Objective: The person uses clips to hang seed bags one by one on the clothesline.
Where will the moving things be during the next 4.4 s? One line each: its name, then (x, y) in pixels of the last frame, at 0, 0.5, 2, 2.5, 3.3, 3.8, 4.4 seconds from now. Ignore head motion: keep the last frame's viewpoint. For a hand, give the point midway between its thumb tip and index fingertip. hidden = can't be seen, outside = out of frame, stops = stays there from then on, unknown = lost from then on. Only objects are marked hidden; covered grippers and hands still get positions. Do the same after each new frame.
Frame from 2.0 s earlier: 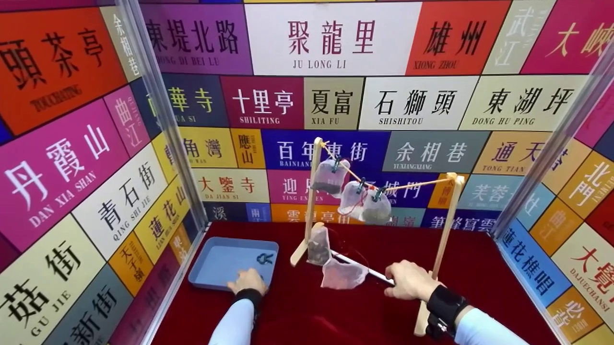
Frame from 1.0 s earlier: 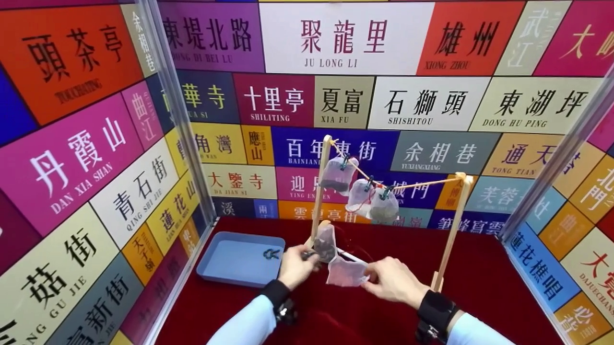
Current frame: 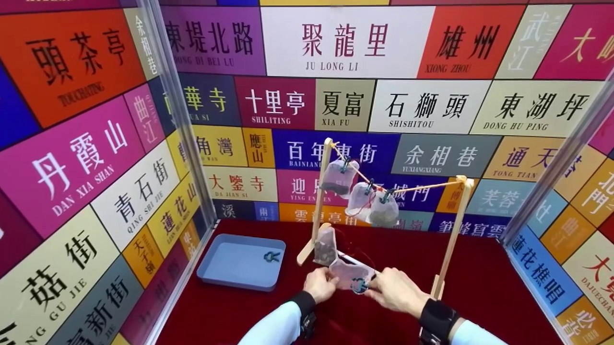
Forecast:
dark green clip: (360, 286) (367, 290) (374, 293) (374, 288) (391, 223) (400, 215) (411, 206)
pale white mesh seed bag: (348, 275) (351, 276) (336, 289) (335, 291) (351, 264) (385, 256) (392, 229)
left hand: (344, 273) (351, 281) (333, 285) (333, 286) (351, 255) (381, 246) (390, 220)
right hand: (378, 290) (383, 294) (391, 294) (391, 289) (417, 226) (424, 191) (429, 191)

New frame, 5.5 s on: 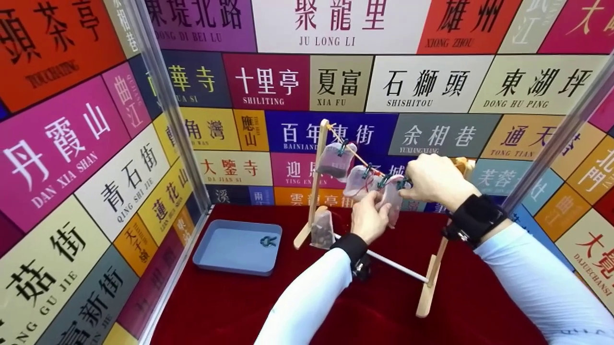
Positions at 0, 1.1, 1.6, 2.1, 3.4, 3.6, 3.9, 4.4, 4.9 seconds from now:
dark green clip: (269, 241) (269, 241) (269, 241) (270, 240) (262, 247) (272, 243) (293, 244) (340, 266) (352, 275)
left hand: (391, 199) (286, 222) (274, 247) (278, 250) (270, 248) (279, 239) (302, 240) (347, 262) (361, 270)
right hand: (414, 186) (396, 237) (394, 267) (391, 279) (390, 287) (387, 286) (381, 283) (363, 273) (366, 277)

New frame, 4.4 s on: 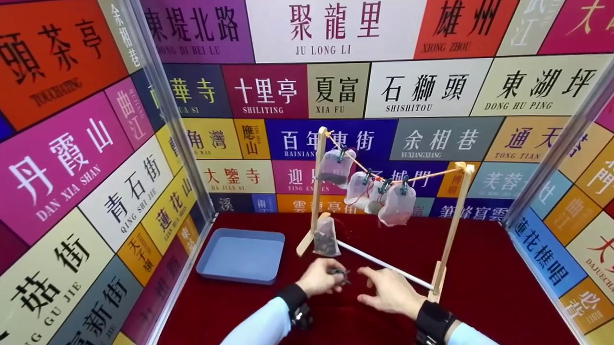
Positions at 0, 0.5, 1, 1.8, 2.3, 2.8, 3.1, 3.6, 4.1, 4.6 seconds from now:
dark green clip: (340, 275) (352, 283) (362, 288) (375, 300) (381, 306) (381, 305) (379, 308) (382, 307) (382, 279) (416, 207)
mesh bag of dark seeds: (325, 238) (325, 238) (325, 238) (325, 238) (326, 238) (325, 242) (318, 254) (338, 255) (342, 249) (372, 261)
left hand: (349, 270) (364, 278) (351, 269) (335, 252) (340, 248) (338, 258) (320, 255) (333, 258) (354, 251) (381, 256)
right hand: (365, 281) (368, 285) (380, 293) (393, 302) (399, 308) (401, 306) (398, 308) (401, 306) (405, 275) (435, 202)

